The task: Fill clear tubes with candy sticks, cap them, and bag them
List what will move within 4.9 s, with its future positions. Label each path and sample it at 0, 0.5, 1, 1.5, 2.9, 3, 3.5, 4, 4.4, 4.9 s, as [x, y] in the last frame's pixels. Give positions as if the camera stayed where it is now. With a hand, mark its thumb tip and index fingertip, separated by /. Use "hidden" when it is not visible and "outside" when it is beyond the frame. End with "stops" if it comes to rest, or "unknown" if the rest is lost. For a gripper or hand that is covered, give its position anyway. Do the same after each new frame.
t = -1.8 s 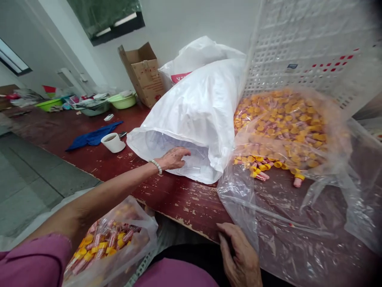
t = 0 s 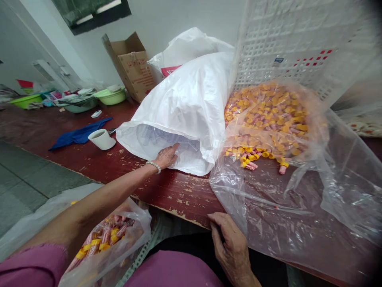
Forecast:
bunch of clear tubes: hidden hidden hidden hidden [180, 144] [180, 148] [192, 150] [200, 172] [204, 184] [206, 189]
pink candy stick with yellow cap: [249, 165] [249, 165] [249, 165] [249, 165] [249, 165] [249, 165] [245, 164] [234, 173] [226, 187] [217, 191]
left hand: [176, 157]/[178, 147] [180, 144]/[181, 143] [181, 150]/[184, 148] [180, 152]/[182, 150] [184, 149]/[182, 145] [188, 152]/[182, 148] [192, 158]/[193, 151] [211, 185]/[205, 171] [220, 204]/[211, 185] [216, 201]/[213, 183]
right hand: [216, 224]/[208, 218] [217, 224]/[209, 217] [217, 224]/[208, 216] [216, 224]/[208, 217] [214, 222]/[206, 216] [217, 222]/[211, 215] [246, 165]/[239, 160] [242, 168]/[240, 165] [232, 184]/[230, 180] [206, 213]/[218, 183]

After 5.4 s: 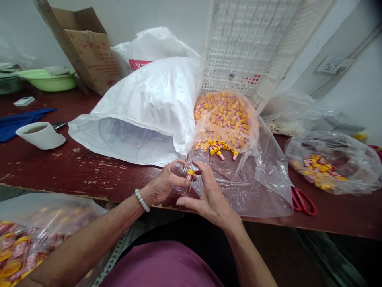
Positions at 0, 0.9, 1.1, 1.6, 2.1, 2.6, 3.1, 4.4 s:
bunch of clear tubes: [182, 176] [194, 187] [194, 186] [187, 182] [186, 177] [185, 176] [189, 177] [186, 172]
pink candy stick with yellow cap: [189, 175] hidden hidden [189, 178] [187, 174] [188, 173] [191, 173] [183, 166]
pink candy stick with yellow cap: hidden hidden hidden hidden hidden [217, 154] [199, 173] [190, 172]
left hand: [192, 185]/[188, 169] [196, 204]/[206, 185] [202, 199]/[205, 186] [195, 194]/[194, 175] [198, 185]/[191, 168] [197, 183]/[192, 171] [200, 185]/[195, 172] [195, 178]/[187, 164]
right hand: [179, 195]/[191, 161] [193, 176]/[193, 171] [197, 174]/[195, 170] [209, 178]/[213, 173] [200, 185]/[197, 178] [218, 152]/[218, 149] [202, 174]/[201, 170] [215, 158]/[219, 153]

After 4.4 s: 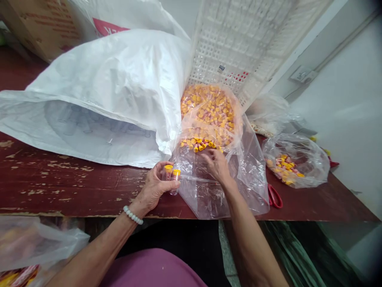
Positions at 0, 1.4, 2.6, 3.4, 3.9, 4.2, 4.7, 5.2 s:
bunch of clear tubes: [171, 176] [174, 178] [178, 184] [169, 189] outside outside hidden hidden
left hand: [182, 183]/[173, 166] [181, 188]/[178, 170] [183, 193]/[184, 169] [179, 204]/[182, 181] [17, 262]/[12, 202] outside outside [118, 144]/[110, 140]
right hand: [202, 158]/[207, 152] [175, 188]/[179, 170] [181, 194]/[177, 178] [160, 224]/[170, 177] unknown

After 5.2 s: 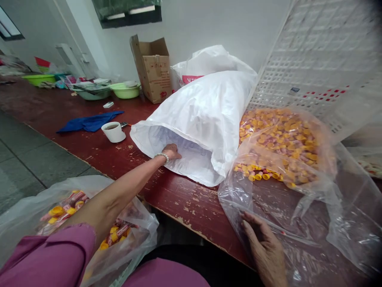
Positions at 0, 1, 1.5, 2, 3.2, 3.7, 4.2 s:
bunch of clear tubes: hidden [200, 190] [199, 202] [197, 199] hidden hidden hidden
left hand: [180, 157]/[176, 152] [188, 189]/[192, 189] [201, 191]/[195, 198] [193, 216]/[195, 213] [175, 150]/[180, 147] unknown
right hand: [244, 223]/[244, 215] [205, 197]/[203, 186] [204, 212]/[202, 193] [193, 210]/[204, 185] unknown

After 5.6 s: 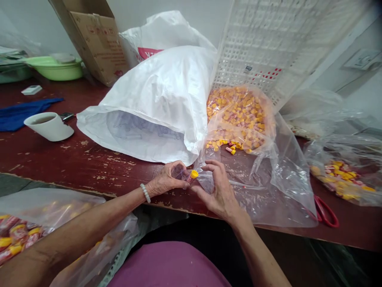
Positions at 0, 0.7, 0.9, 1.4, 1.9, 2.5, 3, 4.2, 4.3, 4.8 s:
bunch of clear tubes: [181, 173] [182, 170] [181, 171] [185, 177] [184, 177] [186, 177] stops
pink candy stick with yellow cap: [230, 150] [230, 150] [230, 149] [198, 171] [190, 175] [193, 176] stops
pink candy stick with yellow cap: hidden hidden hidden hidden hidden [232, 145] [199, 167] [187, 174] stops
pink candy stick with yellow cap: hidden hidden hidden hidden hidden hidden hidden [211, 144] [211, 144] [214, 163]
left hand: [192, 186]/[186, 176] [190, 182]/[183, 172] [191, 181]/[184, 171] [191, 185]/[188, 177] [192, 185]/[189, 177] [191, 186]/[190, 176] [191, 186]/[191, 176] stops
right hand: [195, 187]/[201, 168] [202, 168]/[206, 155] [228, 147]/[229, 147] [202, 174]/[194, 167] [196, 184]/[185, 180] [231, 148]/[232, 147] [196, 167]/[194, 167] [214, 144]/[213, 145] [213, 144]/[212, 145] [212, 164]/[212, 158]

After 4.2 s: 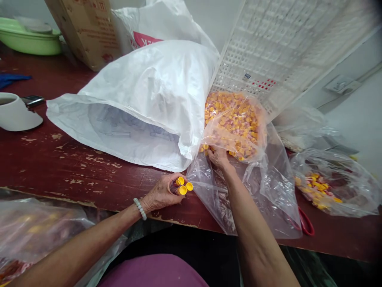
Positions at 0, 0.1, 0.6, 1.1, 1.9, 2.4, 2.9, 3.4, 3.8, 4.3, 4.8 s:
bunch of clear tubes: [180, 187] [181, 187] [181, 186] [180, 186] [170, 191] [166, 217] outside hidden hidden hidden hidden
pink candy stick with yellow cap: [205, 149] [206, 149] [210, 173] [182, 179] hidden hidden hidden hidden hidden hidden hidden
left hand: [183, 196]/[187, 185] [183, 196]/[187, 185] [184, 196]/[188, 184] [182, 196]/[186, 186] [179, 206]/[182, 195] [179, 236]/[179, 220] outside outside [112, 137]/[115, 135] [124, 143]/[121, 135] [93, 127]/[109, 128]
right hand: [209, 150]/[207, 150] [208, 150]/[207, 151] [208, 174]/[208, 167] [194, 174]/[188, 170] [165, 212]/[174, 177] [157, 234]/[162, 198] [145, 242]/[152, 201] [162, 218]/[158, 204] [184, 200]/[182, 194] stops

